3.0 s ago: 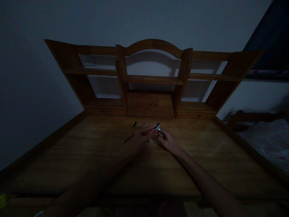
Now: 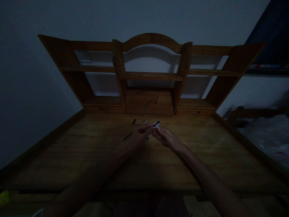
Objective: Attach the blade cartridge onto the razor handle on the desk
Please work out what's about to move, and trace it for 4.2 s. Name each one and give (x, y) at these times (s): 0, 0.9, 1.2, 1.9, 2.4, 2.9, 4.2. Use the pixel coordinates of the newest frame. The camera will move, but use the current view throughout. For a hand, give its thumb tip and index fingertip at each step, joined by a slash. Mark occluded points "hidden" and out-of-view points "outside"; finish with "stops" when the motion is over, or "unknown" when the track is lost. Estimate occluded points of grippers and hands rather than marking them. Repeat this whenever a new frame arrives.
black razor blade cartridge: (156, 124) (156, 124) (157, 124) (156, 123) (150, 120) (154, 123) hidden
left hand: (153, 128)/(155, 125) (155, 129)/(155, 124) (155, 129)/(156, 126) (153, 126)/(155, 127) (149, 124)/(152, 122) (152, 126)/(155, 126) unknown
right hand: (159, 128)/(152, 132) (154, 133)/(153, 134) (154, 133)/(153, 136) (156, 132)/(154, 131) (157, 129)/(154, 132) (159, 128)/(155, 133) (160, 128)/(154, 132)

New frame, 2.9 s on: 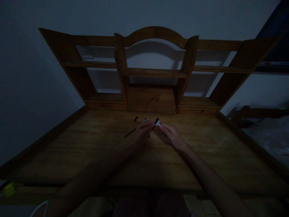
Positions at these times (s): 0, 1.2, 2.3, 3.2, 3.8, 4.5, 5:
right hand: (161, 127)/(157, 131) (162, 126)/(156, 130) (161, 127)/(161, 134) (155, 134)/(155, 135) (156, 133)/(155, 135) (157, 135)/(152, 134) (159, 134)/(152, 129)

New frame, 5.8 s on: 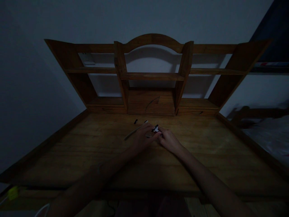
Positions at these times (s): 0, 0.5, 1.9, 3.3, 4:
silver and black razor handle: (158, 131) (159, 130) (162, 131) (156, 131) (153, 133)
black razor blade cartridge: (155, 128) (155, 127) (158, 126) (153, 128) (150, 131)
left hand: (159, 135)/(158, 129) (158, 134)/(157, 129) (155, 128)/(157, 131) (152, 128)/(152, 131) (151, 130)/(149, 134)
right hand: (157, 134)/(153, 130) (156, 134)/(155, 136) (159, 132)/(157, 133) (156, 132)/(156, 138) (154, 134)/(154, 140)

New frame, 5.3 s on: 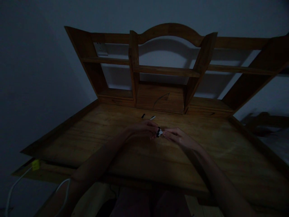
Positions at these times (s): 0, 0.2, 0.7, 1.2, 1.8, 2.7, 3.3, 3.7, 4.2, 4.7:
right hand: (164, 133)/(168, 140) (164, 134)/(164, 141) (164, 134)/(161, 140) (164, 133)/(164, 141) (165, 134)/(170, 142) (166, 134)/(169, 142) (165, 135)/(169, 143) (166, 137)/(165, 142) (167, 138)/(164, 143) (167, 135)/(163, 142)

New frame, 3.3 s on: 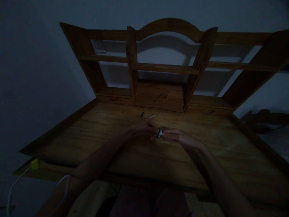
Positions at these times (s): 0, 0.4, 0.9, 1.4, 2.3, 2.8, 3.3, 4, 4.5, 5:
silver and black razor handle: (163, 134) (164, 134) (164, 134) (164, 135) (163, 128) (163, 128) (163, 131) (164, 123) (180, 124) (182, 128)
black razor blade cartridge: (158, 133) (159, 132) (159, 131) (159, 132) (158, 126) (158, 127) (158, 129) (160, 120) (176, 120) (178, 125)
left hand: (159, 131)/(158, 136) (160, 131)/(158, 136) (159, 130)/(159, 135) (159, 130)/(159, 136) (159, 125)/(158, 130) (159, 125)/(158, 130) (159, 127)/(157, 132) (161, 118)/(161, 125) (176, 122)/(179, 125) (178, 126)/(182, 127)
right hand: (164, 134)/(168, 141) (165, 135)/(164, 140) (166, 136)/(163, 141) (165, 133)/(162, 140) (165, 127)/(171, 136) (165, 127)/(168, 136) (165, 130)/(162, 137) (165, 123)/(162, 128) (182, 123)/(179, 128) (185, 127)/(183, 134)

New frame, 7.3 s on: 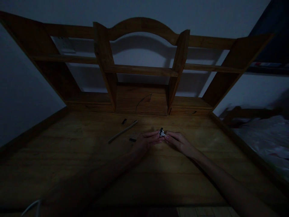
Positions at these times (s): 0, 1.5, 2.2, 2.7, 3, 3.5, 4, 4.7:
left hand: (160, 135)/(162, 132) (160, 136)/(163, 132) (161, 137)/(164, 134) (163, 139)/(164, 133) (163, 140)/(164, 133) (161, 135)/(163, 131) (156, 130)/(160, 131) (157, 132)/(161, 133)
right hand: (166, 137)/(165, 142) (166, 137)/(168, 144) (167, 142)/(168, 147) (167, 141)/(167, 146) (166, 141)/(164, 146) (164, 142)/(162, 143) (166, 136)/(160, 133) (166, 137)/(163, 133)

